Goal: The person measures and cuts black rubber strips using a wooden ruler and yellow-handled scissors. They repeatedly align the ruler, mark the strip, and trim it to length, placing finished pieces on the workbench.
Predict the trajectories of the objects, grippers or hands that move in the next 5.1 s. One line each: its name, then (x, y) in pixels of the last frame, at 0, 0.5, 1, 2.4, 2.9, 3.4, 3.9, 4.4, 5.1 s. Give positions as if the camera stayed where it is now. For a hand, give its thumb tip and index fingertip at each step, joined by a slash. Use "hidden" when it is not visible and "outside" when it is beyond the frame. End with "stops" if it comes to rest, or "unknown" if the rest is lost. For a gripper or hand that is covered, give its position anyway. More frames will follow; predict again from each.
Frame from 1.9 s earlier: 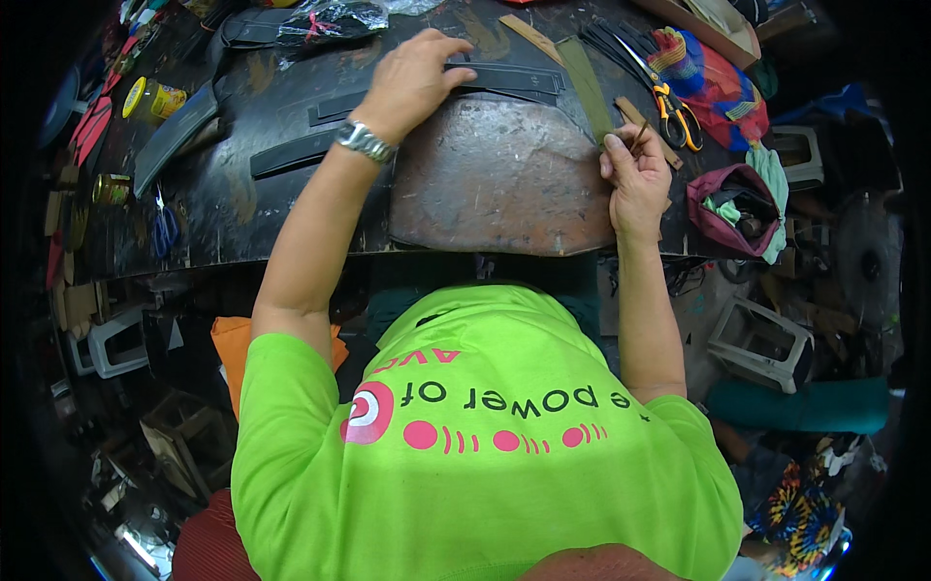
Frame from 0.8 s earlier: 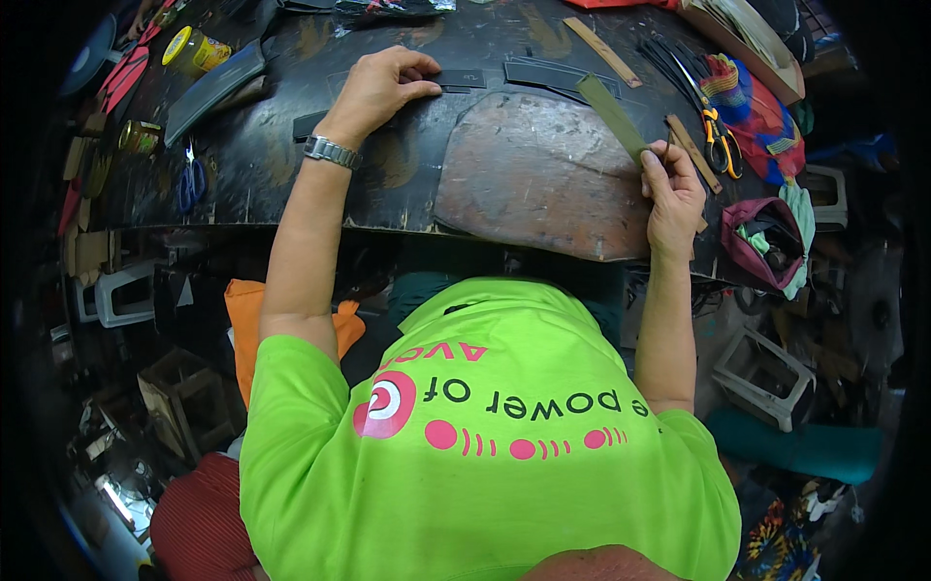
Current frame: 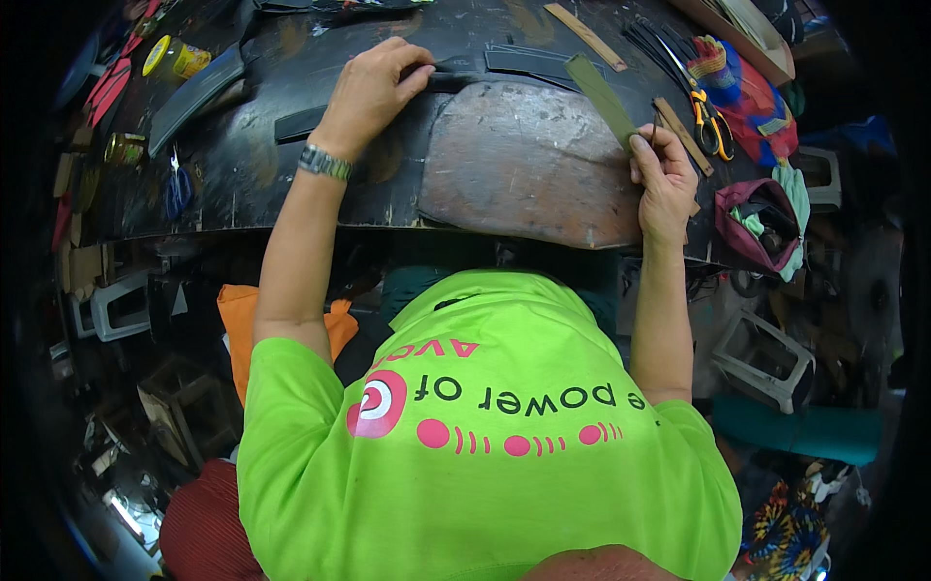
olive and tan ruler strip: (601, 99) (590, 104) (527, 143) (525, 150) (523, 149) (533, 172) (529, 176) (528, 176) (518, 175)
black rubber strip: (433, 67) (521, 148) (516, 156) (519, 159) (512, 156) (503, 148) stops
thin brown marking pen: (653, 128) (643, 133) (571, 145) (590, 140) (581, 157) (598, 221) (581, 221) stops
left hand: (432, 70)/(431, 57) (544, 214)/(557, 172) (474, 183)/(472, 150) (481, 184)/(490, 143) (475, 181)/(472, 141) (480, 180)/(483, 155) (489, 177)/(476, 136) (484, 176)/(484, 147) (447, 157)/(472, 141)
right hand: (634, 139)/(635, 128) (626, 138)/(627, 123) (575, 158)/(569, 139) (582, 171)/(585, 139) (577, 181)/(587, 158) (588, 198)/(593, 197) (575, 202)/(581, 203) stops

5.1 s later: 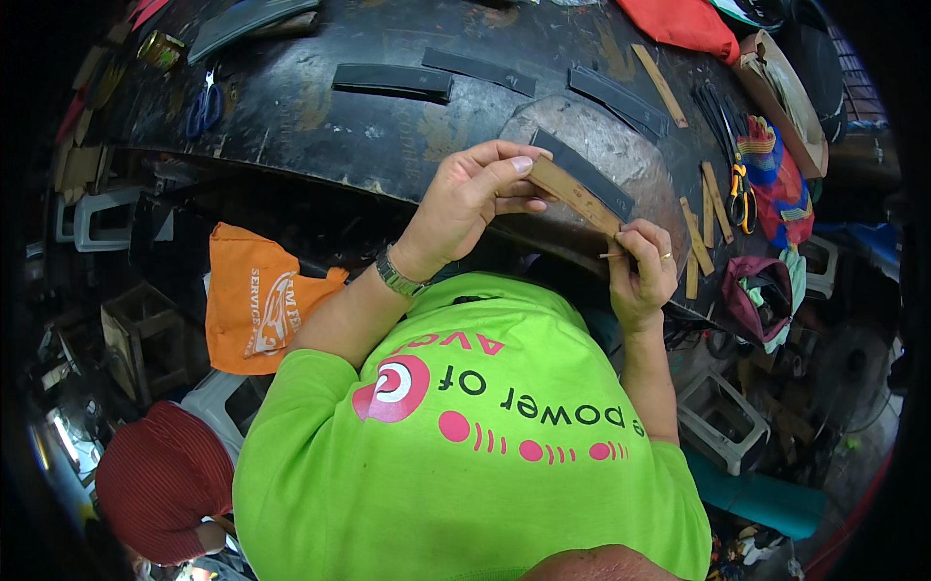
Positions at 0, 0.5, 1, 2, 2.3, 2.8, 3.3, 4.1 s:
olive and tan ruler strip: (575, 196) (593, 170) (581, 171) stops
thin brown marking pen: (612, 254) (648, 197) (626, 181) (619, 183) (637, 186) (683, 197) (681, 210) (668, 205)
left hand: (518, 159)/(544, 151) (525, 166)/(531, 142) (527, 157)/(544, 122) (543, 216)/(562, 178) (554, 246)/(586, 186) (559, 265)/(605, 201) (553, 260)/(607, 197) (540, 255)/(609, 198)
right hand: (613, 235)/(622, 232) (634, 208)/(633, 193) (628, 198)/(622, 179) (621, 199)/(622, 180) (629, 204)/(632, 189) (667, 192)/(648, 186) (663, 205)/(661, 188) (646, 200)/(647, 190)

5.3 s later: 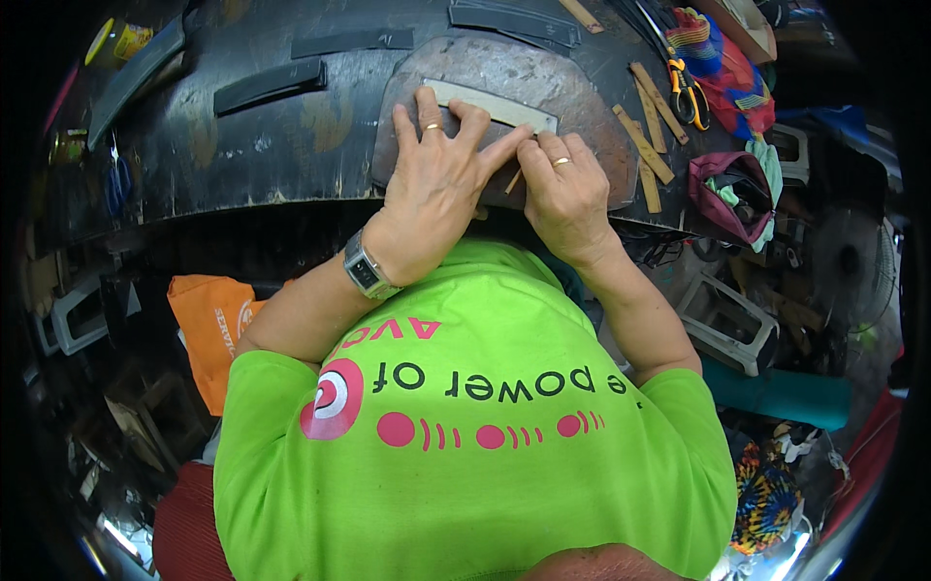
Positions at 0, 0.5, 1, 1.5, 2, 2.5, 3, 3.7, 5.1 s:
olive and tan ruler strip: (492, 107) (498, 109) (542, 82) (613, 72) (608, 73) (588, 76) (496, 119) (486, 120) (498, 125)
black rubber strip: (492, 96) (500, 117) (502, 95) (490, 5) (506, 12) stops
black rubber strip: (352, 41) (352, 41) (352, 41) (352, 41) (364, 29) (521, 138) (486, 128) (479, 129) (502, 114)
thin brown marking pen: (519, 174) (537, 120) (601, 117) (662, 143) (654, 123) (658, 127) (534, 117) (532, 141) (554, 132)
left hand: (473, 195)/(526, 129) (470, 142)/(477, 86) (465, 103)/(471, 72) (459, 15)/outside (357, 37)/(353, 20) (512, 121)/(516, 98) (427, 149)/(431, 124) (438, 153)/(446, 116) (485, 216)/(525, 129)
right hand: (544, 150)/(535, 136) (545, 130)/(548, 108) (580, 118)/(590, 109) (632, 118)/(642, 114) (620, 116)/(631, 96) (617, 114)/(621, 102) (546, 131)/(536, 113) (531, 135)/(521, 116) (551, 142)/(545, 121)

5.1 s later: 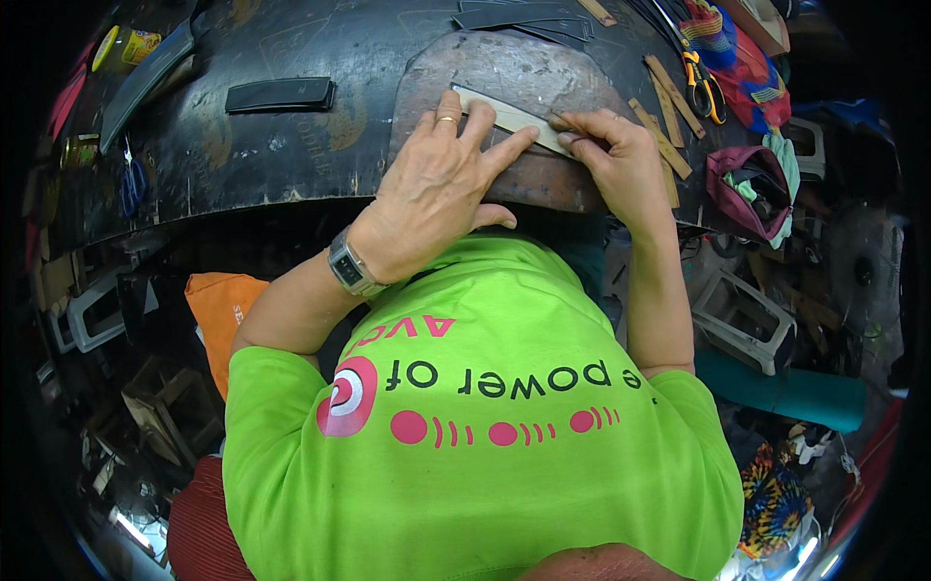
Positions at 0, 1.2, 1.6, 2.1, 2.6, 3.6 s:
thin brown marking pen: (570, 126) (623, 132) (620, 135) (617, 138) (611, 87) (573, 86)
left hand: (502, 212)/(540, 124) (482, 200)/(564, 141) (494, 178)/(557, 143) (486, 192)/(560, 141) (500, 174)/(557, 142) (496, 207)/(529, 139)
right hand: (567, 137)/(560, 116) (595, 138)/(598, 127) (577, 144)/(577, 133) (591, 146)/(594, 136) (591, 92)/(577, 77) (545, 93)/(536, 83)

